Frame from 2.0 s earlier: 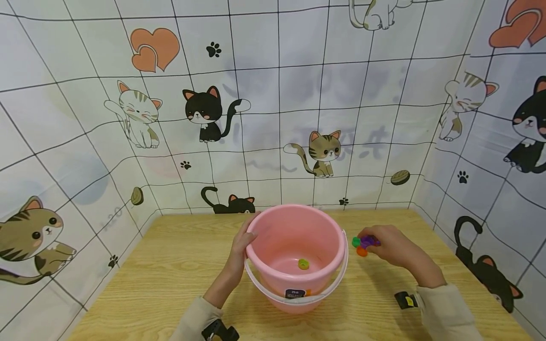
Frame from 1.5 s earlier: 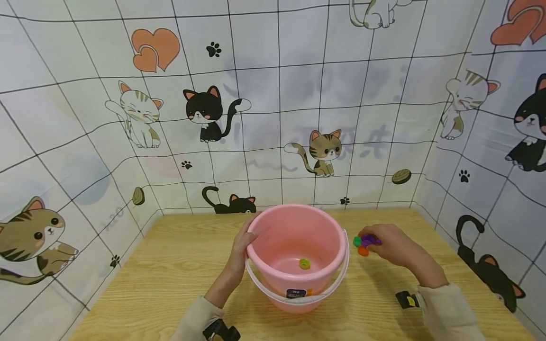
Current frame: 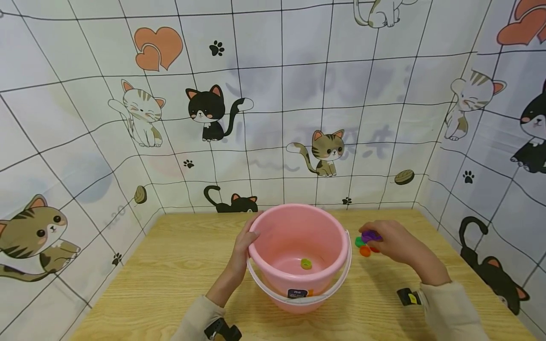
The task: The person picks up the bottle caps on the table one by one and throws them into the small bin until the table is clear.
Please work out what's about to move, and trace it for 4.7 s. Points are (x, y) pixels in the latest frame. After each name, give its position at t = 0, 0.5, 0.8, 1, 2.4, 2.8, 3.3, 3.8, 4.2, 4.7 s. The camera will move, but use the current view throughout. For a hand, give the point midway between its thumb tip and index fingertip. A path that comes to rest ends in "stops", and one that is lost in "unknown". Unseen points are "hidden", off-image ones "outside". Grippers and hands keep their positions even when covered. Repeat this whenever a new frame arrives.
purple bottle cap: (369, 236) (366, 227) (363, 223) (362, 221) (350, 205) (342, 200) (334, 197) (327, 193) (323, 193) (317, 190)
right hand: (366, 239) (363, 231) (360, 225) (359, 224) (348, 209) (340, 203) (333, 200) (327, 197) (322, 196) (316, 194)

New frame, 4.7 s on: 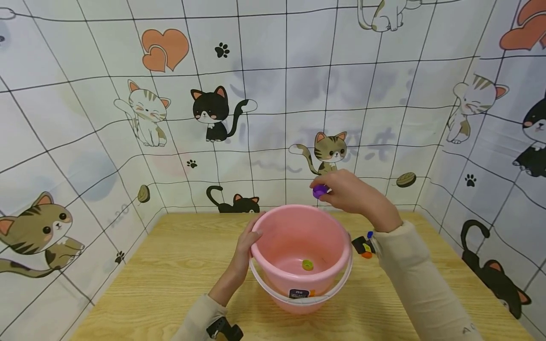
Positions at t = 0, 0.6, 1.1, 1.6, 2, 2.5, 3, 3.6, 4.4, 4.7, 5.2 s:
purple bottle cap: (320, 191) (311, 195) (305, 198) (303, 198) (303, 199) (301, 202) (301, 204) (301, 204) (300, 229) (287, 268) (287, 268)
right hand: (318, 195) (310, 198) (305, 201) (302, 202) (304, 202) (302, 205) (302, 207) (301, 207) (302, 205) (302, 205) (309, 204)

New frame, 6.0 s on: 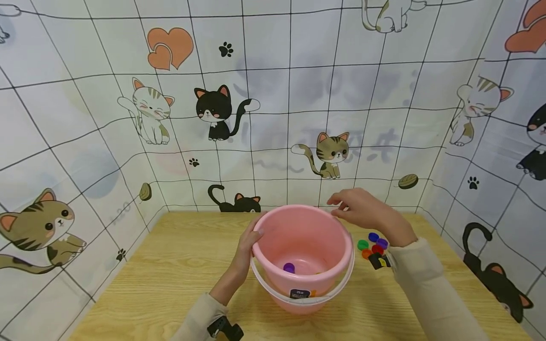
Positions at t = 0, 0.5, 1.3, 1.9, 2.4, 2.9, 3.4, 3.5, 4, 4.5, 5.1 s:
right hand: (333, 210) (340, 219) (353, 240) (359, 247) (360, 250) (360, 251) (362, 253) stops

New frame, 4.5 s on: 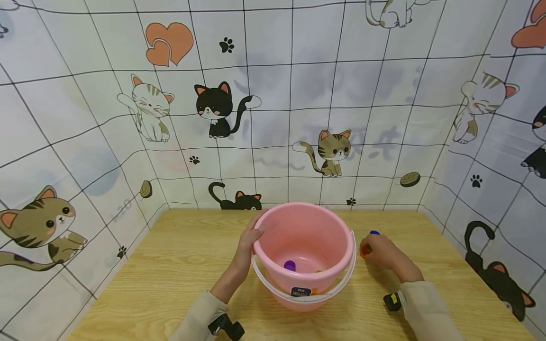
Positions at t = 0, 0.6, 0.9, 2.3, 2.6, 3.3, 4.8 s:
orange bottle cap: (363, 251) (364, 250) (364, 248) (365, 241) (365, 240) (364, 237) (361, 233)
right hand: (368, 256) (367, 254) (367, 252) (365, 243) (365, 243) (363, 240) (359, 236)

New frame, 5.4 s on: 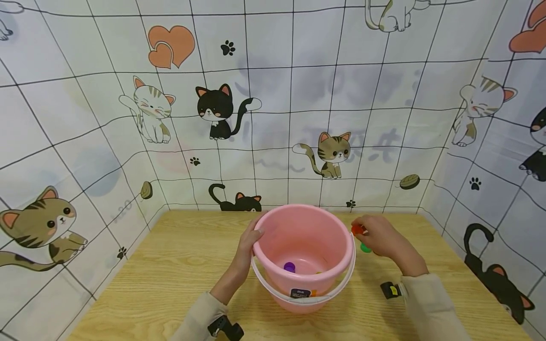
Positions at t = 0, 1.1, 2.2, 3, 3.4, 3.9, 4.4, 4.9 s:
orange bottle cap: (357, 229) (350, 220) (340, 211) (333, 203) (326, 201) (320, 202) (319, 197) (311, 196)
right hand: (356, 232) (349, 222) (339, 215) (332, 208) (327, 206) (321, 206) (321, 202) (313, 201)

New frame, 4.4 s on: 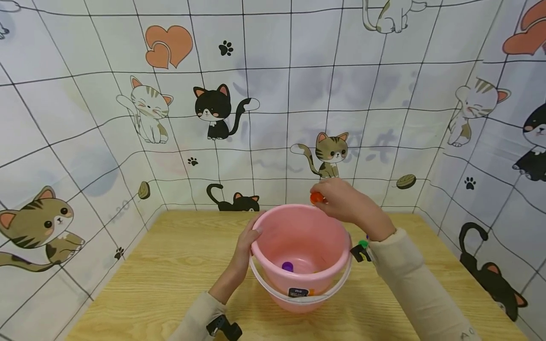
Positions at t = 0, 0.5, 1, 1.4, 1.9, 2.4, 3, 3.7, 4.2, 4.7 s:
orange bottle cap: (317, 197) (309, 196) (304, 198) (301, 200) (301, 200) (301, 201) (303, 269) hidden hidden hidden
right hand: (318, 202) (311, 201) (305, 202) (303, 203) (302, 204) (301, 204) (301, 204) (332, 204) (352, 218) (356, 231)

